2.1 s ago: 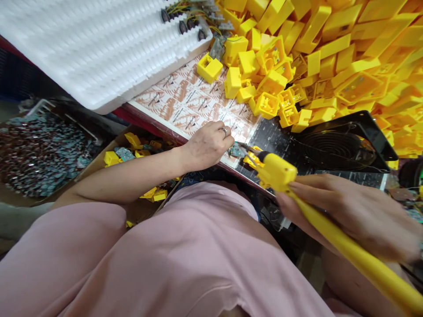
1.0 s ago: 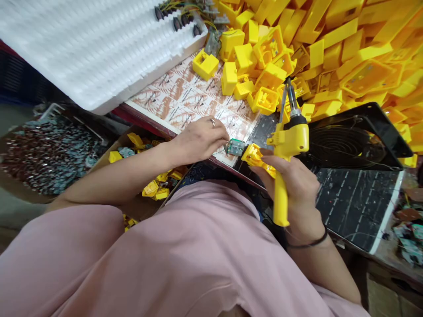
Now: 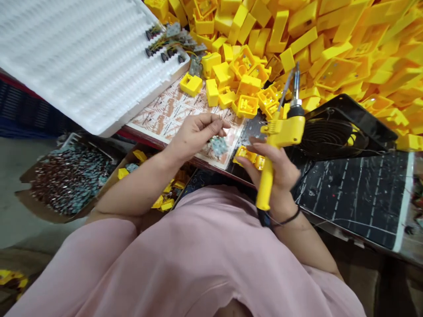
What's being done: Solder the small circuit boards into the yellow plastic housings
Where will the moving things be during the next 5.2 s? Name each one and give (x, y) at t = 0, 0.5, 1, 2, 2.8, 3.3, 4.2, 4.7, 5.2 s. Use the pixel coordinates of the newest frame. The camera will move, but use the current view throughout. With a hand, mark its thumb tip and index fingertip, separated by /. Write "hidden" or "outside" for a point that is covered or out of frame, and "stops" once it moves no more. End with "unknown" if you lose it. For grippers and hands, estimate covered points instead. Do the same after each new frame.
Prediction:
yellow soldering gun: (283, 135) (271, 136) (273, 152) (277, 186) (296, 181) (306, 173) (278, 176) (285, 177) (307, 160)
left hand: (228, 123)/(227, 133) (227, 144)/(225, 148) (230, 150)/(228, 153) (231, 150)/(225, 152) (232, 150)/(225, 150) (226, 148)/(225, 151) (232, 143)/(229, 145) stops

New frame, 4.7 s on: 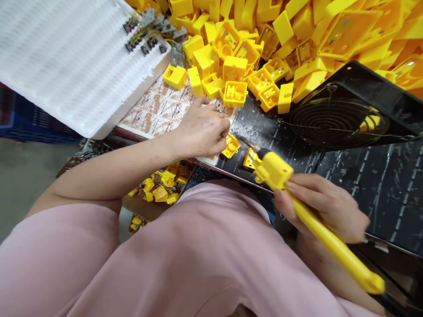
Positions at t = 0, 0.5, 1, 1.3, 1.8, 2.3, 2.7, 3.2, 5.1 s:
yellow soldering gun: (276, 173) (299, 153) (252, 125) (267, 119) (255, 107) (260, 134) (261, 133) (265, 126) (273, 206)
small green circuit board: hidden hidden hidden (206, 142) (204, 142) (230, 151) (228, 150) (234, 149) (221, 158)
yellow plastic housing: (231, 146) (231, 146) (227, 145) (234, 136) (224, 130) (224, 126) (227, 130) (214, 153) (204, 178)
left hand: (224, 137)/(219, 139) (223, 137)/(220, 137) (212, 137)/(210, 118) (212, 144)/(214, 131) (199, 137)/(199, 133) (227, 155)/(215, 148) (226, 134)/(233, 130) (226, 143)/(218, 146) (209, 159)/(207, 166)
right hand: (269, 187)/(278, 186) (267, 181)/(276, 157) (227, 159)/(231, 143) (242, 151)/(235, 136) (233, 141)/(230, 124) (221, 165)/(231, 147) (233, 159)/(232, 143) (240, 157)/(237, 140) (265, 230)/(271, 205)

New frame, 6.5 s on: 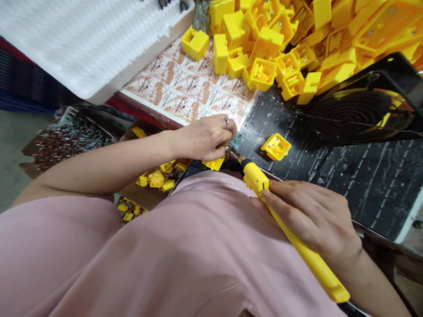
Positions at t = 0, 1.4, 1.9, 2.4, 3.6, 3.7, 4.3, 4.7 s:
yellow soldering gun: (259, 182) (275, 183) (296, 175) (346, 152) (299, 125) (303, 121) (305, 125) (309, 125)
yellow plastic housing: (276, 147) (276, 147) (276, 147) (276, 147) (268, 139) (270, 135) (264, 141) (263, 140)
yellow plastic housing: (262, 74) (262, 74) (262, 74) (262, 74) (261, 79) (255, 75) (242, 139) (242, 139)
small green circuit board: (202, 19) (202, 19) (202, 19) (202, 19) (202, 19) (202, 19) (203, 13) (204, 8)
left hand: (224, 143)/(220, 148) (222, 143)/(219, 148) (222, 143)/(218, 148) (225, 144)/(221, 149) (256, 86)/(264, 74) (250, 87)/(258, 79) (216, 49)/(210, 53) (208, 23)/(205, 15)
right hand: (259, 199)/(264, 197) (278, 200)/(280, 200) (298, 199)/(313, 174) (300, 175)/(330, 154) (260, 148)/(273, 131) (261, 149)/(275, 131) (260, 152)/(280, 128) (264, 145)/(282, 128)

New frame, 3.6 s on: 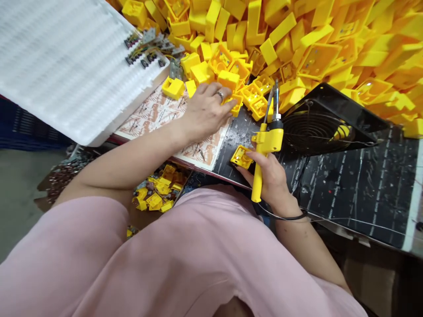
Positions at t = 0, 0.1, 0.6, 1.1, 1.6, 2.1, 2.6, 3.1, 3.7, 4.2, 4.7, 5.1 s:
yellow soldering gun: (268, 143) (270, 139) (271, 142) (274, 142) (264, 142) (246, 133) (255, 159) (265, 187) (262, 187) (270, 179) (271, 178) (263, 179)
yellow plastic housing: (242, 158) (243, 154) (239, 160) (239, 159) (238, 160) (233, 158) (245, 161) stops
yellow plastic housing: (233, 104) (227, 102) (223, 156) stops
small green circuit board: (176, 70) (176, 70) (177, 63) (178, 58) (159, 50) (197, 137) hidden hidden hidden hidden hidden hidden
left hand: (229, 111)/(235, 100) (222, 114)/(229, 105) (186, 92)/(184, 93) (182, 68)/(180, 63) (148, 19)/(164, 43) (203, 139)/(215, 127) (210, 147)/(213, 149) (214, 154)/(211, 155) (214, 154)/(210, 155) (214, 156)/(215, 150) (218, 147)/(218, 149) (215, 149)/(214, 151)
right hand: (240, 165)/(245, 151) (241, 165)/(246, 150) (240, 169)/(248, 149) (242, 162)/(250, 148) (230, 166)/(237, 148) (221, 165)/(224, 146) unknown

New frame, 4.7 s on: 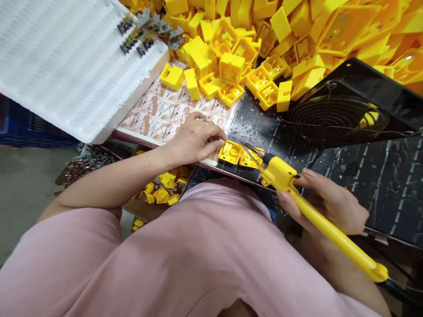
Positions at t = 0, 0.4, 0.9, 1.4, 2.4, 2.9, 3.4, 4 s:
yellow soldering gun: (280, 176) (271, 177) (286, 168) (301, 159) (276, 145) (279, 147) (276, 141) (283, 143)
small green circuit board: hidden hidden hidden hidden hidden hidden (146, 12) (215, 132)
left hand: (222, 142)/(222, 143) (219, 144)/(218, 147) (218, 144)/(216, 148) (221, 148)/(221, 151) outside (175, 62)/(183, 55) outside (217, 125)/(228, 119)
right hand: (277, 183)/(304, 165) (272, 187)/(282, 190) unknown

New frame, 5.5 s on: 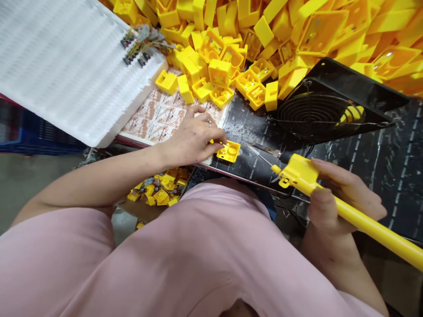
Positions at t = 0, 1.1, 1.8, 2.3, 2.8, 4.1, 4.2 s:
yellow soldering gun: (302, 176) (260, 175) (262, 173) (284, 171) (267, 182) (301, 168) (304, 167)
left hand: (221, 141)/(222, 146) (220, 141)/(218, 144) (219, 139)/(214, 144) (224, 141)/(219, 143) (219, 148)/(215, 152) (219, 154)/(230, 133) (216, 158)/(226, 141)
right hand: (315, 189)/(319, 159) (259, 185)/(271, 191) (259, 183)/(272, 191) (276, 181)/(291, 178) (265, 194)/(280, 197) unknown

